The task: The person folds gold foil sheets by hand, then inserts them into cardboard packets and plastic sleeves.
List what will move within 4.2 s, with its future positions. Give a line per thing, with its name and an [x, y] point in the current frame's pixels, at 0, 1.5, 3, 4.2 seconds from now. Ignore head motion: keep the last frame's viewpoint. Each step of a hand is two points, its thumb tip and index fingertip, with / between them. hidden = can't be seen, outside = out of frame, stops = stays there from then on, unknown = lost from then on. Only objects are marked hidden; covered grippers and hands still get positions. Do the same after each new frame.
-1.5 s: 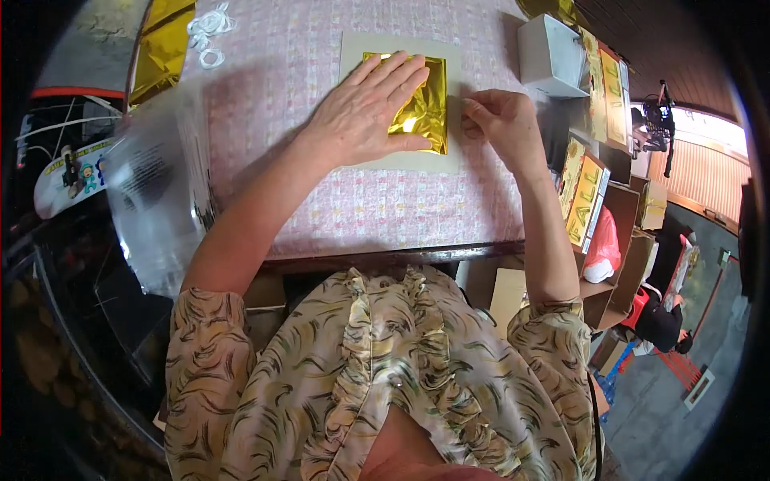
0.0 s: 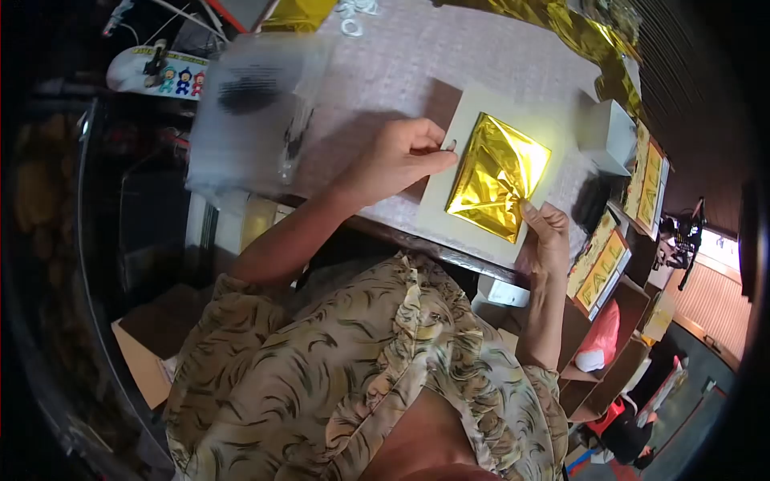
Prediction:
folded gold foil sheet: [498, 177] [569, 190] [511, 218] [505, 220]
cardboard backing card: [493, 176] [526, 212] [509, 217] [502, 218]
left hand: [452, 157]/[453, 151] [430, 158]/[435, 167] [573, 167]/[577, 123] [566, 192]/[554, 177]
right hand: [525, 206]/[518, 195] [565, 238]/[557, 219] [534, 240]/[529, 237] [530, 244]/[526, 234]

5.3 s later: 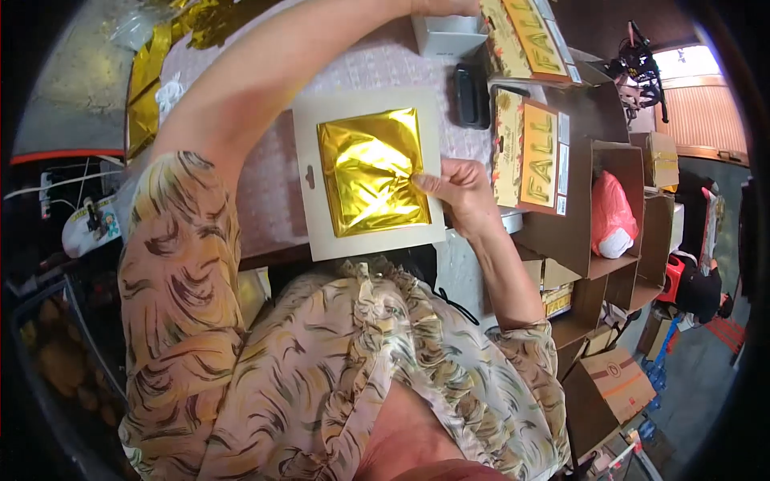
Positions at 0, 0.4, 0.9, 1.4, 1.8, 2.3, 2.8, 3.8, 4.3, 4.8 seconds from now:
folded gold foil sheet: [373, 172] [372, 172] [363, 178] [319, 204] [311, 181] [321, 165] [323, 167] [353, 143] [346, 152] [343, 154]
cardboard backing card: [368, 173] [368, 173] [356, 182] [315, 207] [308, 184] [319, 169] [321, 172] [349, 147] [343, 153] [340, 156]
clear plastic sleeve: hidden hidden hidden hidden [160, 225] [169, 223] [172, 222] [237, 170] stops
left hand: [459, 8]/[450, 5] outside [348, 106]/[353, 95] [248, 151]/[263, 132] [134, 242]/[134, 231] [161, 253]/[156, 244] [153, 244]/[153, 241] [274, 163]/[254, 155] [266, 167]/[256, 159] [259, 173]/[254, 161]
right hand: [415, 182]/[408, 171] [414, 183]/[407, 174] [405, 189]/[397, 181] [360, 212]/[353, 206] [349, 195]/[341, 189] [357, 180]/[352, 171] [359, 185]/[353, 175] [391, 149]/[385, 147] [380, 153]/[375, 151] [377, 155]/[371, 151]

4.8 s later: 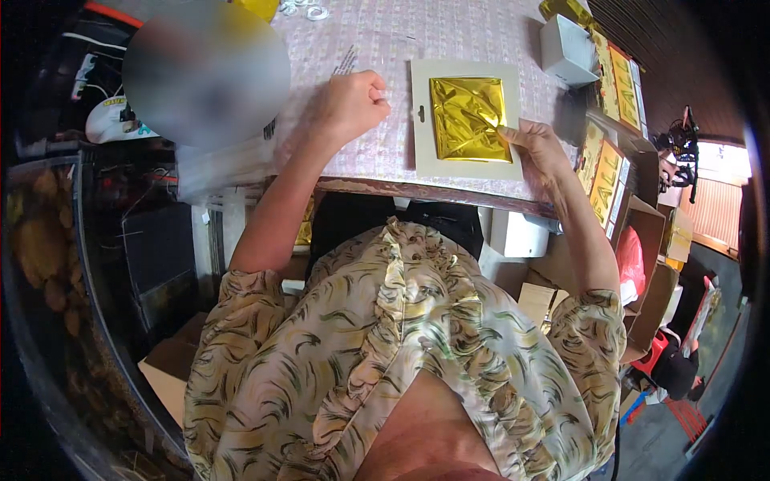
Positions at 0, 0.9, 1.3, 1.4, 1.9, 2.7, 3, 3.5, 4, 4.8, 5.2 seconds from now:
folded gold foil sheet: [469, 118] [467, 114] [455, 112] [447, 111] [431, 108] [438, 73] [428, 96] [406, 89] [424, 75] [424, 74] [459, 71]
cardboard backing card: [466, 119] [463, 115] [453, 113] [445, 112] [429, 110] [432, 78] [421, 98] [400, 91] [418, 79] [418, 76] [454, 77]
clear plastic sleeve: [349, 90] [362, 107] [358, 104] [353, 104] [345, 110] [394, 75] [396, 91] [389, 89] [417, 77] [422, 74] [456, 76]
left hand: [384, 102]/[380, 90] [410, 125]/[395, 129] [415, 123]/[400, 130] [415, 122]/[401, 129] [399, 122]/[383, 127] [378, 95]/[412, 85] [378, 63]/[419, 50] [406, 94]/[430, 76] [354, 63]/[397, 41] [388, 79]/[435, 66] [370, 76]/[399, 63]
right hand: [501, 130]/[494, 126] [498, 123]/[493, 123] [485, 126]/[480, 126] [478, 123]/[474, 123] [462, 117]/[458, 116] [480, 98]/[472, 96] [463, 116]/[461, 106] [441, 108]/[440, 99] [464, 99]/[456, 93] [464, 99]/[460, 92] [497, 104]/[493, 92]

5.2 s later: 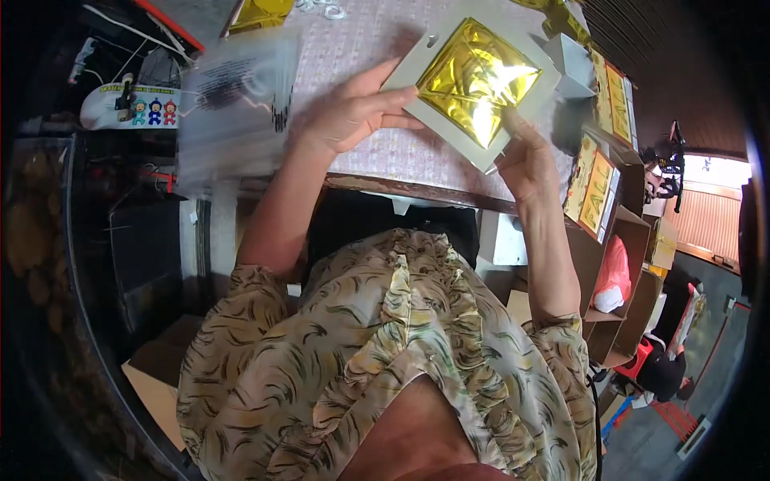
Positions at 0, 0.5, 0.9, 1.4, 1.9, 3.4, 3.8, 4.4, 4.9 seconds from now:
folded gold foil sheet: [476, 79] [478, 87] [468, 91] [457, 89] [449, 93] [450, 139] [461, 150] [470, 152] [434, 118]
cardboard backing card: [472, 84] [474, 89] [465, 98] [466, 101] [460, 100] [448, 129] [461, 134] [468, 138] [437, 108]
clear plastic sleeve: [474, 84] [478, 89] [470, 99] [470, 101] [467, 101] [451, 123] [461, 129] [469, 133] [439, 104]
left hand: [399, 75]/[423, 66] [420, 108]/[432, 83] [419, 117]/[428, 93] [421, 128]/[429, 103] [418, 138]/[426, 115] [420, 54]/[436, 61] [450, 60]/[464, 63] [473, 73]/[482, 73] [403, 36]/[415, 39]
right hand: [508, 113]/[501, 101] [499, 139]/[512, 116] [492, 143]/[489, 132] [480, 141]/[480, 126] [519, 134]/[506, 127] [516, 88]/[508, 83] [482, 76]/[482, 51] [515, 43]/[521, 33] [624, 277]/[618, 266]

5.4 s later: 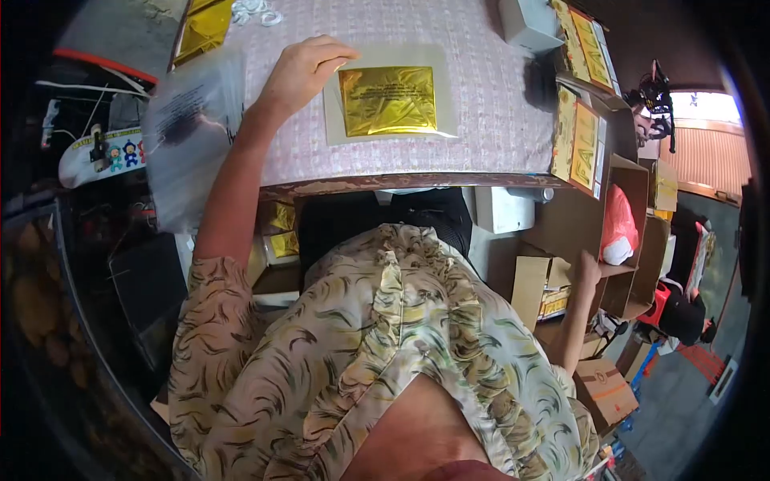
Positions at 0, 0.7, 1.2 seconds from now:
left hand: [341, 55]/[349, 48] [342, 63]/[347, 57] [332, 51]/[335, 27]
right hand: [564, 245]/[563, 238] [438, 68]/[424, 59] [433, 61]/[438, 19]

